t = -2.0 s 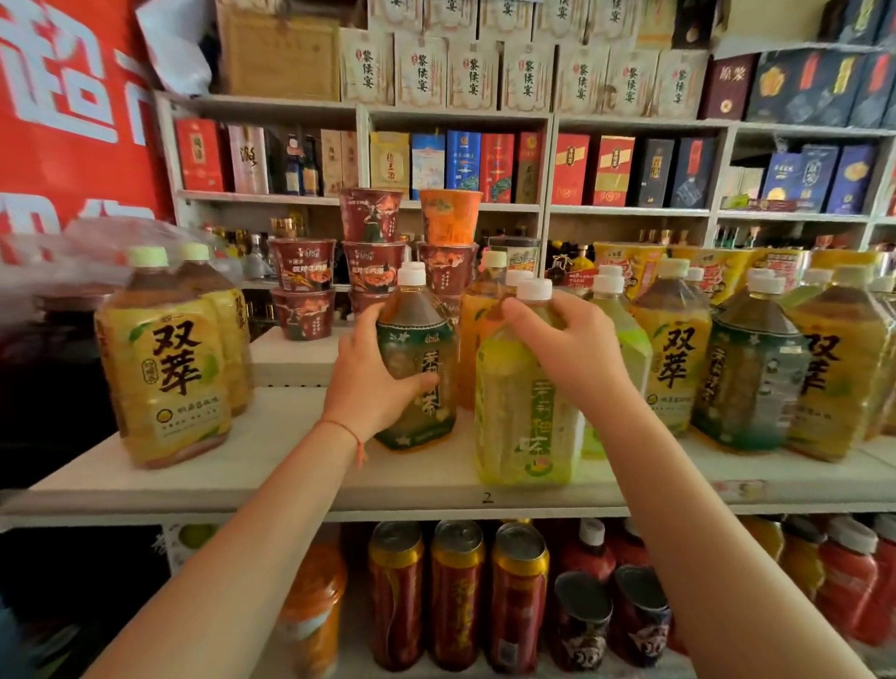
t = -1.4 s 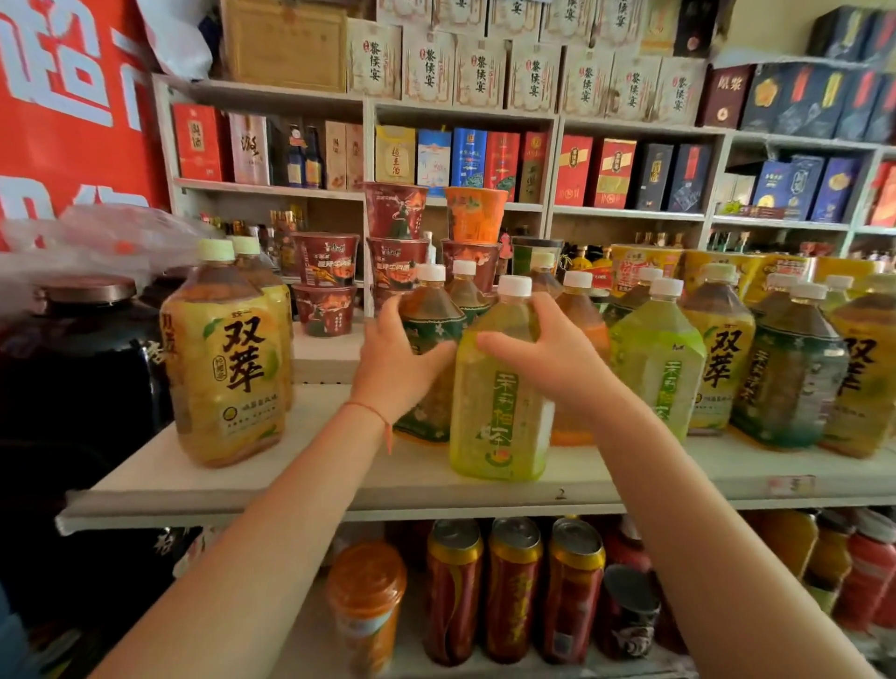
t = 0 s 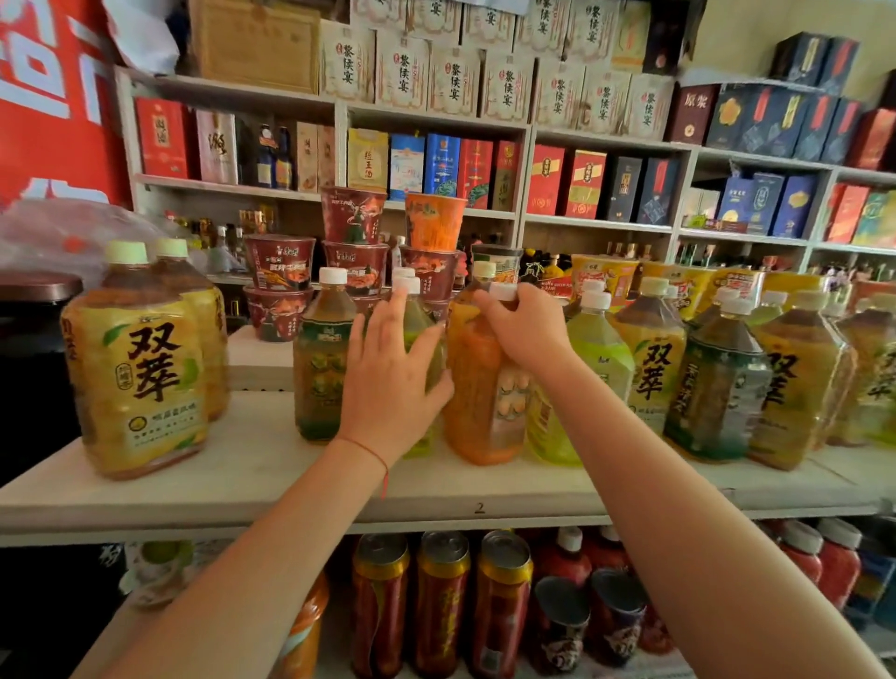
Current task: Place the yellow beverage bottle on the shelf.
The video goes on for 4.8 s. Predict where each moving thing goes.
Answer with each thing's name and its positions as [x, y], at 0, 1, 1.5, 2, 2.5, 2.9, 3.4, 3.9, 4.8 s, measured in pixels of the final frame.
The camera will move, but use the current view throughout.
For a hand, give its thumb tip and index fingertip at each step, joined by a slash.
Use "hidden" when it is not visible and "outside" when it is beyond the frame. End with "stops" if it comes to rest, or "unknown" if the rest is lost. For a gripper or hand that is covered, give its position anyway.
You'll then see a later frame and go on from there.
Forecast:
orange drink bottle: [489, 381] [476, 408] [471, 406] [455, 402] [454, 404] [458, 404] [479, 398] [505, 368] [505, 368]
yellow-label lemon tea bottle: [473, 297] [473, 297] [485, 346] [486, 354] [514, 375] [578, 358] [572, 407] [304, 365] [224, 382]
left hand: [448, 371]/[434, 330] [512, 372]/[464, 323] [495, 316]/[471, 327] [471, 313]/[454, 323] [475, 316]/[452, 330] [485, 314]/[462, 338] [511, 317]/[504, 304] [349, 368]/[268, 286] [271, 384]/[285, 311]
right hand: [477, 288]/[495, 309] [446, 327]/[443, 334] [465, 315]/[500, 283] [453, 286]/[483, 286] [497, 283]/[511, 316] [555, 232]/[585, 254] [545, 276]/[563, 299] [268, 218]/[289, 251] [327, 278]/[333, 276]

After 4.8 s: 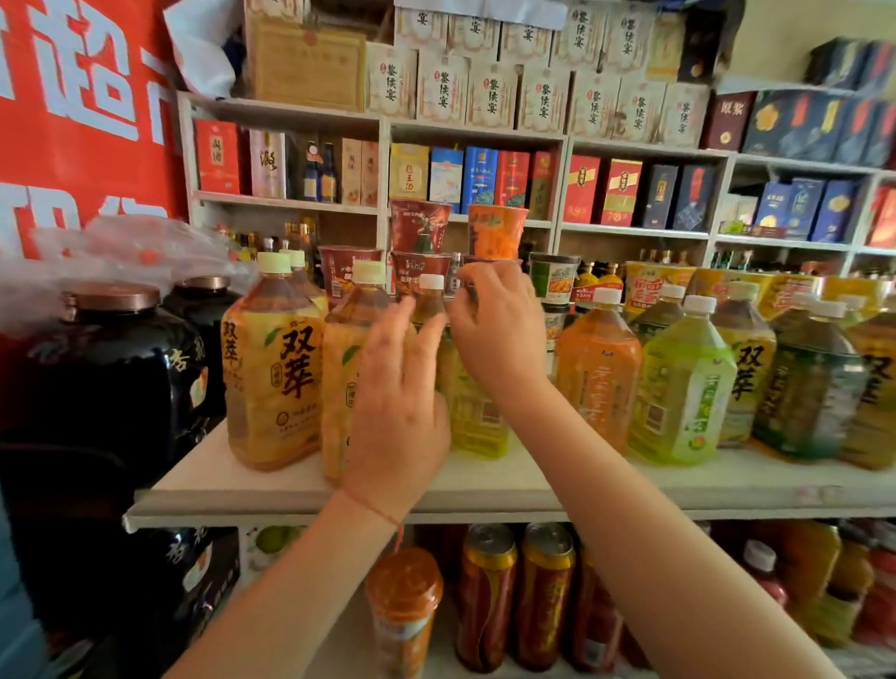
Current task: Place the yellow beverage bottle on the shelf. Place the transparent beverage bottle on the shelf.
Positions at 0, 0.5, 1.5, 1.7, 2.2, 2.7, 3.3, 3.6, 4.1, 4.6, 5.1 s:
yellow-label lemon tea bottle: [357, 378] [357, 378] [357, 378] [357, 378] [357, 378] [357, 378] [357, 378] [357, 378] [362, 369] [372, 327] hidden
yellow-label lemon tea bottle: [742, 367] [742, 367] [742, 367] [742, 367] [737, 369] [775, 385] [848, 355] [683, 358] [451, 371] [423, 386] [382, 377]
left hand: [416, 381]/[430, 315] [475, 319]/[420, 283] [509, 363]/[446, 310] [601, 367]/[588, 328] [746, 366]/[732, 311] [732, 355]/[704, 325] [739, 313]/[739, 332] [628, 314]/[635, 323] [393, 359]/[318, 299] [380, 338]/[345, 289] [306, 338]/[247, 274]
right hand: [458, 285]/[457, 282] [484, 354]/[497, 302] [529, 348]/[540, 299] [644, 319]/[660, 285] [752, 300]/[749, 296] [791, 321]/[790, 330] [886, 254]/outside [725, 256]/[732, 279] [453, 257]/[468, 283] [412, 276]/[434, 299] [361, 278]/[375, 299]

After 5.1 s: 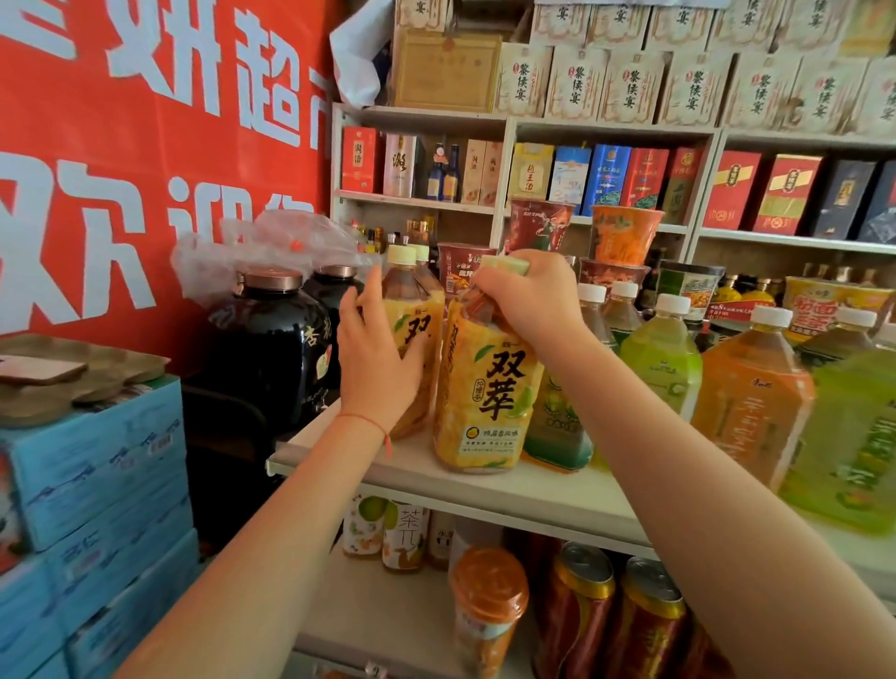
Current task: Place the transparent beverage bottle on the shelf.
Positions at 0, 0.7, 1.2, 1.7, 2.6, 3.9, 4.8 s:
dark green jasmine tea bottle: [567, 399] [567, 399] [567, 399] [567, 399] [567, 399] [567, 399] [572, 378]
yellow-label lemon tea bottle: [489, 375] [494, 351] stops
yellow-label lemon tea bottle: hidden hidden hidden outside outside [451, 371] [440, 372]
left hand: [423, 329]/[379, 265] [539, 301]/[545, 279] outside outside outside [408, 323]/[372, 283] [611, 383]/[557, 311]
right hand: [482, 276]/[492, 298] [577, 259]/[565, 266] outside outside outside [448, 312]/[481, 282] [651, 301]/[658, 318]

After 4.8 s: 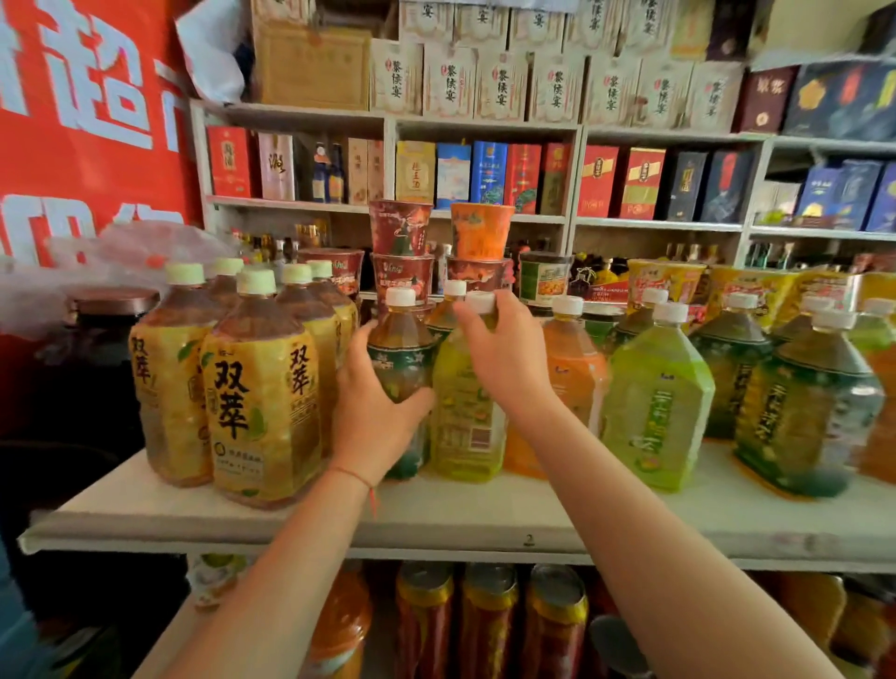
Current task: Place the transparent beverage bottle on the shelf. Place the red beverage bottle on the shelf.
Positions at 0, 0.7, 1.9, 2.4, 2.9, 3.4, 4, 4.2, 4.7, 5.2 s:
light green tea bottle: [470, 395] [593, 425] [673, 421] stops
dark green jasmine tea bottle: [809, 413] [809, 413] [788, 407] [826, 389] [535, 382] [501, 393] stops
dark green jasmine tea bottle: [728, 371] [728, 371] [728, 371] [728, 371] [728, 371] [728, 371] [751, 375] [782, 389] [833, 429] [808, 423]
dark green jasmine tea bottle: [798, 329] [798, 329] [798, 329] [798, 329] [798, 329] [798, 329] [798, 329] [798, 329] [817, 389] [787, 387]
left hand: [434, 386]/[375, 318] [646, 403]/[547, 337] [653, 372]/[580, 355] [633, 372]/[616, 371] [490, 361]/[489, 338] [551, 380]/[543, 355] [806, 384]/[782, 335] [809, 408]/[754, 325] outside/[805, 361] [869, 399]/[780, 353]
right hand: [459, 300]/[471, 316] [607, 315]/[579, 331] [770, 370]/[843, 340] [840, 325]/[880, 268] [508, 338]/[565, 289] [582, 321]/[563, 321] [735, 314]/[738, 303] [759, 342]/[765, 362] [829, 293]/[822, 293] [779, 332]/[780, 347]

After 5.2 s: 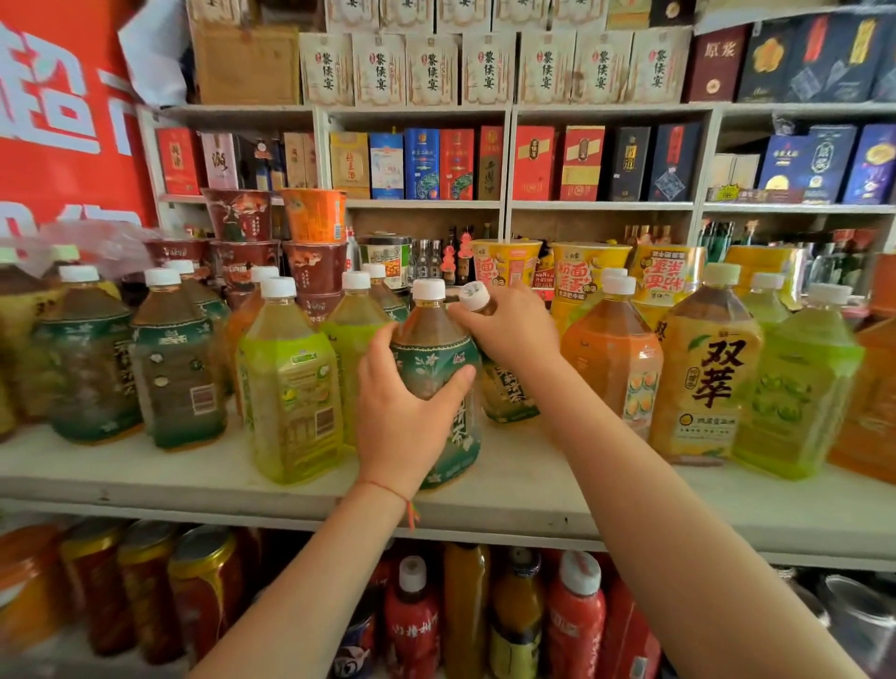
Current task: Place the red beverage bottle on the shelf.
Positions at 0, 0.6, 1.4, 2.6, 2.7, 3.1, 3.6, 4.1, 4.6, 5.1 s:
light green tea bottle: [288, 389] [288, 389] [288, 389] [292, 385] [296, 389] [353, 397] [409, 395] [487, 398] [495, 376] [495, 376]
orange drink bottle: [246, 336] [246, 336] [246, 336] [246, 336] [246, 336] [246, 336] [246, 336] [246, 336] [288, 332] [302, 345]
dark green jasmine tea bottle: [434, 392] [306, 352] [17, 372] [63, 385] stops
dark green jasmine tea bottle: [501, 361] [467, 353] [158, 375] [176, 390] stops
light green tea bottle: [356, 350] [356, 350] [356, 350] [357, 364] [356, 365] [405, 367] [476, 376] [553, 369] stops
left hand: [472, 367]/[400, 321] [327, 285]/[271, 252] [36, 343]/outside [325, 365]/[256, 285] [333, 366]/[264, 284] [391, 373]/[330, 309] [454, 381]/[392, 317] [471, 380]/[458, 337] [311, 331]/[242, 275] [282, 299]/[260, 286]
right hand: [454, 302]/[472, 318] [415, 233]/[437, 275] [96, 272]/[101, 305] [319, 317]/[381, 309] [322, 319]/[378, 311] [385, 297]/[411, 294] [451, 288]/[471, 313] [474, 278]/[495, 271] [341, 292]/[383, 286] [344, 272]/[352, 301]

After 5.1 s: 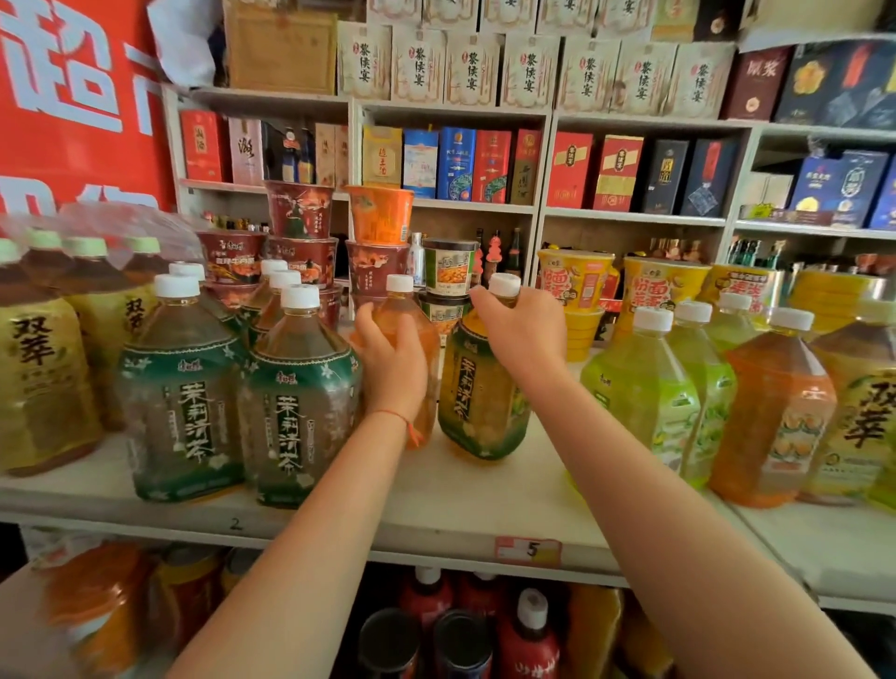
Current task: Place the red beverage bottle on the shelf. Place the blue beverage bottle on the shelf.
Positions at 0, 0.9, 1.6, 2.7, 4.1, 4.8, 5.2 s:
light green tea bottle: [641, 406] [641, 406] [641, 406] [653, 427] [705, 426] stops
orange drink bottle: [400, 357] [508, 367] stops
dark green jasmine tea bottle: [302, 406] [323, 403] [294, 408] stops
dark green jasmine tea bottle: [487, 375] [396, 379] [381, 367] stops
orange drink bottle: [773, 414] [773, 414] [773, 414] [768, 420] [698, 419] [539, 413] [567, 420]
left hand: [405, 311]/[373, 295] [361, 377]/[325, 318] [378, 377]/[389, 325] [714, 397]/[633, 337] [541, 356]/[555, 364] [505, 343]/[509, 340] [747, 405]/[697, 339]
right hand: [476, 287]/[481, 318] [362, 283]/[367, 303] [414, 297]/[403, 294] [772, 356]/[796, 295] [697, 265]/[667, 304] [524, 286]/[534, 311] [769, 307]/[760, 293]

